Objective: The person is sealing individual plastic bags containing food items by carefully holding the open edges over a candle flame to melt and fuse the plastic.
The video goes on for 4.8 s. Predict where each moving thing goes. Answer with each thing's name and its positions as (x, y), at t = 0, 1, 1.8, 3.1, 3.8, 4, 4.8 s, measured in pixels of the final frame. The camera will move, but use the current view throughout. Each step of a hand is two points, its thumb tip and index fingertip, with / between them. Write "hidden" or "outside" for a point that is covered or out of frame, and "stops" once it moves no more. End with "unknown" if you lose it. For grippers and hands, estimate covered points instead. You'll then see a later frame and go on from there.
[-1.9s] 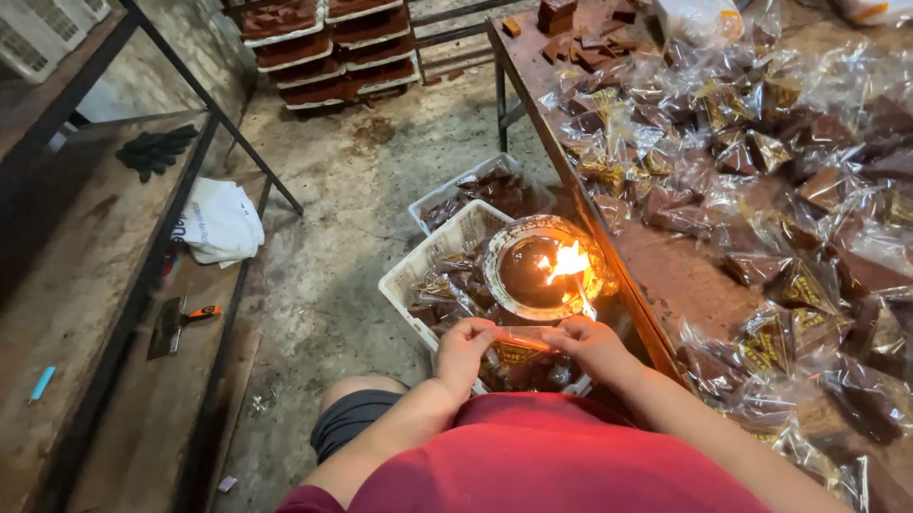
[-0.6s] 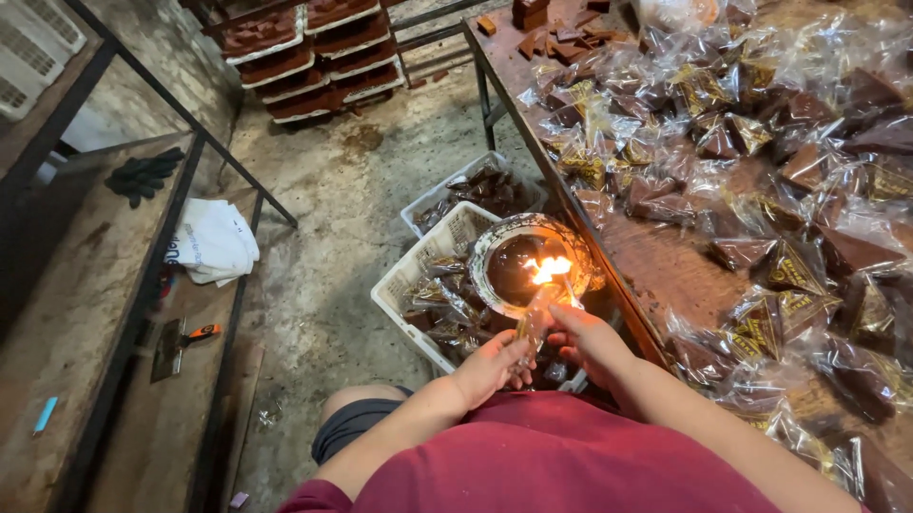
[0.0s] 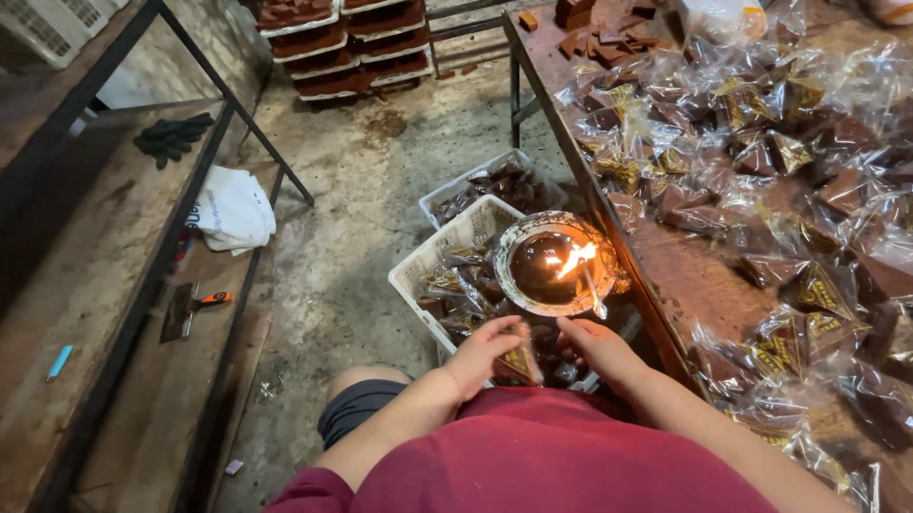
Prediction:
clear bag of brown food with gold label: (770, 269) hidden (741, 249) (514, 354) (523, 359) (517, 345) (527, 355)
left hand: (520, 338)/(519, 316) (519, 353)/(525, 342) (512, 348)/(519, 337) (519, 349)/(511, 324) (519, 340)/(517, 340) (504, 325)/(501, 324) (543, 377)/(539, 364)
right hand: (554, 318)/(557, 343) (708, 271)/(744, 254) (698, 263)/(712, 242) (522, 351)/(518, 342) (525, 342)/(533, 329) (548, 332)/(558, 343) (579, 299)/(571, 282)

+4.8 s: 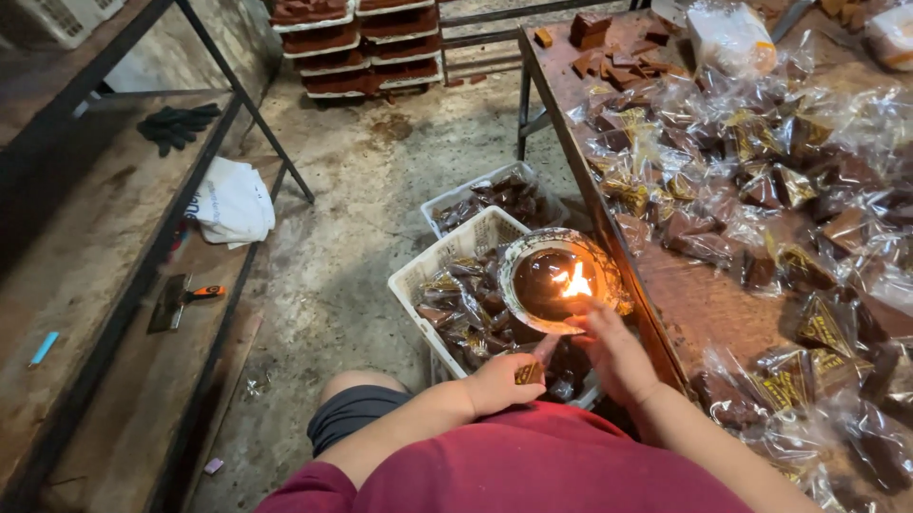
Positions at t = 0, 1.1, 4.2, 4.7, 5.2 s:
clear bag of brown food with gold label: (532, 369) (563, 337) hidden hidden hidden
left hand: (547, 392)/(542, 378) (557, 352)/(551, 371) unknown
right hand: (589, 315)/(580, 298) (569, 319)/(564, 341) (820, 484)/(813, 482) (702, 333)/(697, 321) (694, 307)/(695, 311)

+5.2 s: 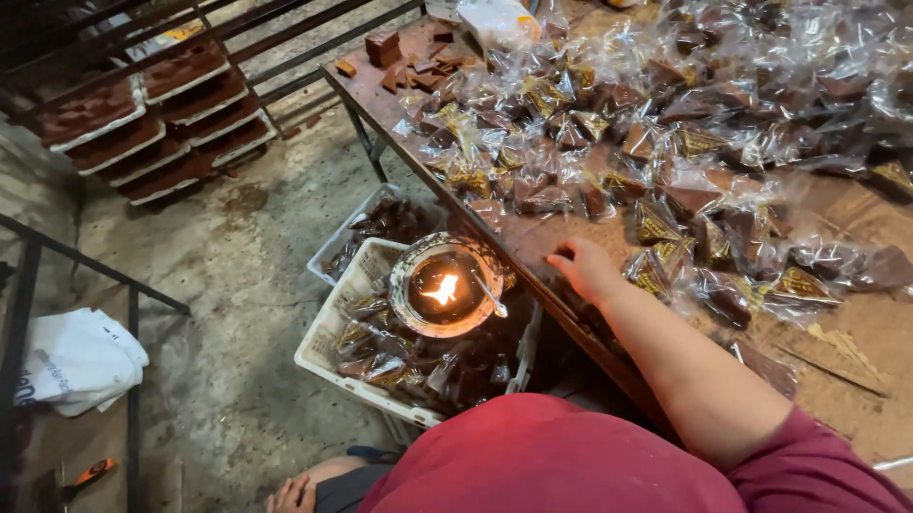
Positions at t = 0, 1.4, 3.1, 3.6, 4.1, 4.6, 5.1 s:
clear bag of brown food with gold label: hidden hidden hidden (448, 364) (467, 377) (462, 371) (458, 348)
left hand: (325, 484)/(325, 466) (319, 463)/(323, 461) (305, 476)/(307, 467) (458, 385)/(452, 354) (456, 365)/(456, 364) (489, 391)/(463, 361) (480, 364)/(475, 360)
right hand: (548, 256)/(553, 258) (783, 459)/(802, 503) (554, 210)/(547, 169) (464, 365)/(460, 288) (463, 339)/(456, 323) (468, 305)/(471, 317) (491, 293)/(486, 285)

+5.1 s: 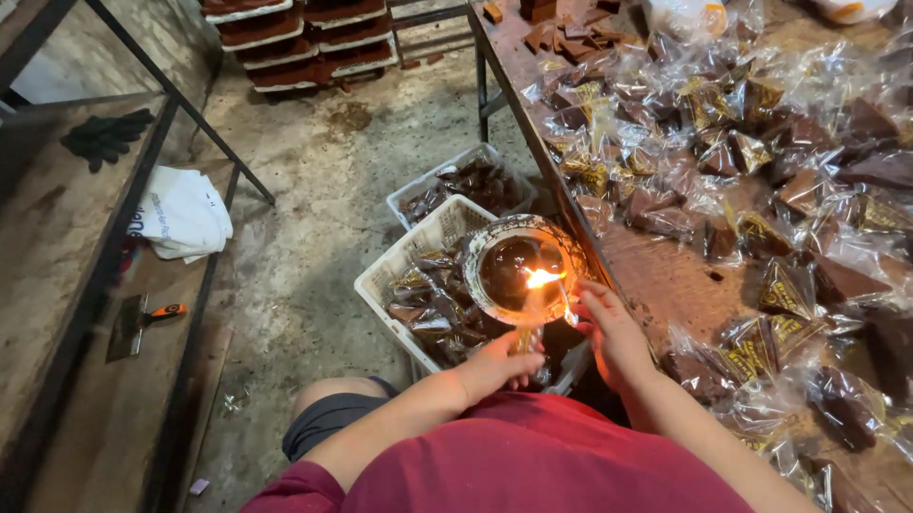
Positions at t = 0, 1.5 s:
left hand: (544, 358)/(537, 352) (428, 343)/(422, 331)
right hand: (584, 294)/(579, 283) (586, 328)/(586, 325)

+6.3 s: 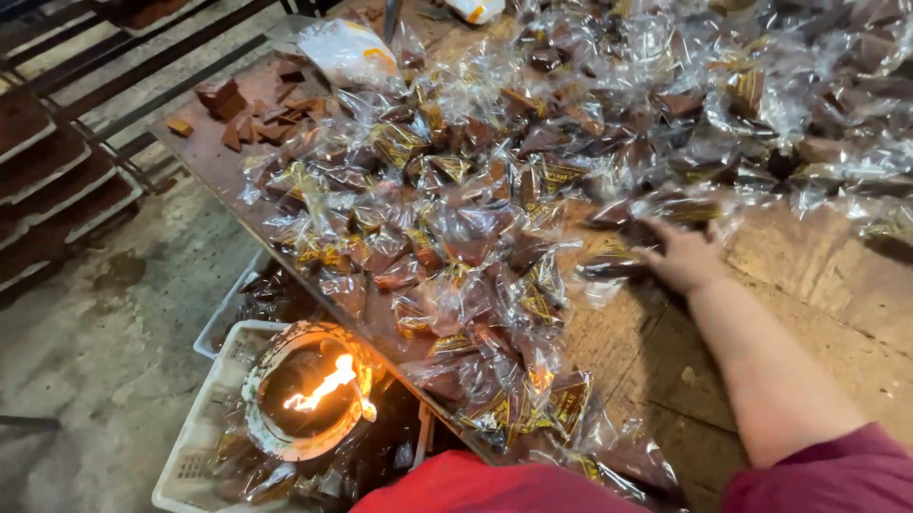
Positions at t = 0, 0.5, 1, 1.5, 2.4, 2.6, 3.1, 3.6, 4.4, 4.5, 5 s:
clear bag of brown food with gold label: (685, 211) (607, 256) (652, 275) outside (302, 512) outside outside outside (324, 503) outside (310, 484)
right hand: (636, 248)/(641, 217) (554, 318)/(559, 259) (649, 280)/(651, 261) outside (320, 494)/(329, 479) (305, 501)/(309, 472) (310, 512)/(310, 511) (314, 497)/(307, 442) (324, 439)/(337, 421) (298, 506)/(312, 473) (341, 420)/(345, 410)

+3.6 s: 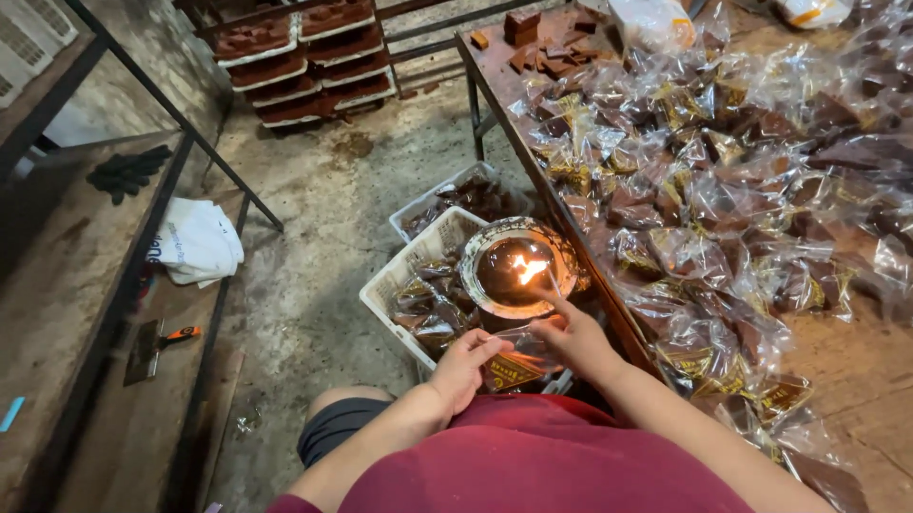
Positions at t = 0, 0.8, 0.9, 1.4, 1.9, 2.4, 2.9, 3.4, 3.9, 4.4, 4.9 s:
clear bag of brown food with gold label: (514, 366) (512, 349) (516, 357) (513, 328) (509, 345) (476, 336) hidden hidden hidden hidden hidden
clear bag of brown food with gold label: hidden hidden hidden hidden hidden hidden (528, 329) (502, 342) (521, 357) (511, 347) (512, 368)
left hand: (505, 339)/(499, 345) (529, 366)/(520, 362) (535, 362)/(529, 359) (510, 315)/(527, 334) (505, 344)/(499, 323) (481, 336)/(460, 331) (506, 348)/(486, 306) (494, 340)/(493, 327) (500, 342)/(501, 341) (489, 335)/(487, 335) (530, 388)/(518, 357)
right hand: (526, 332)/(532, 295) (553, 297)/(554, 296) (514, 331)/(518, 321) (562, 295)/(559, 293) (524, 327)/(530, 332) (648, 259)/(681, 234) (556, 301)/(554, 303) (516, 342)/(528, 348) (550, 307)/(566, 266) (535, 332)/(545, 335) (536, 333)/(534, 340)

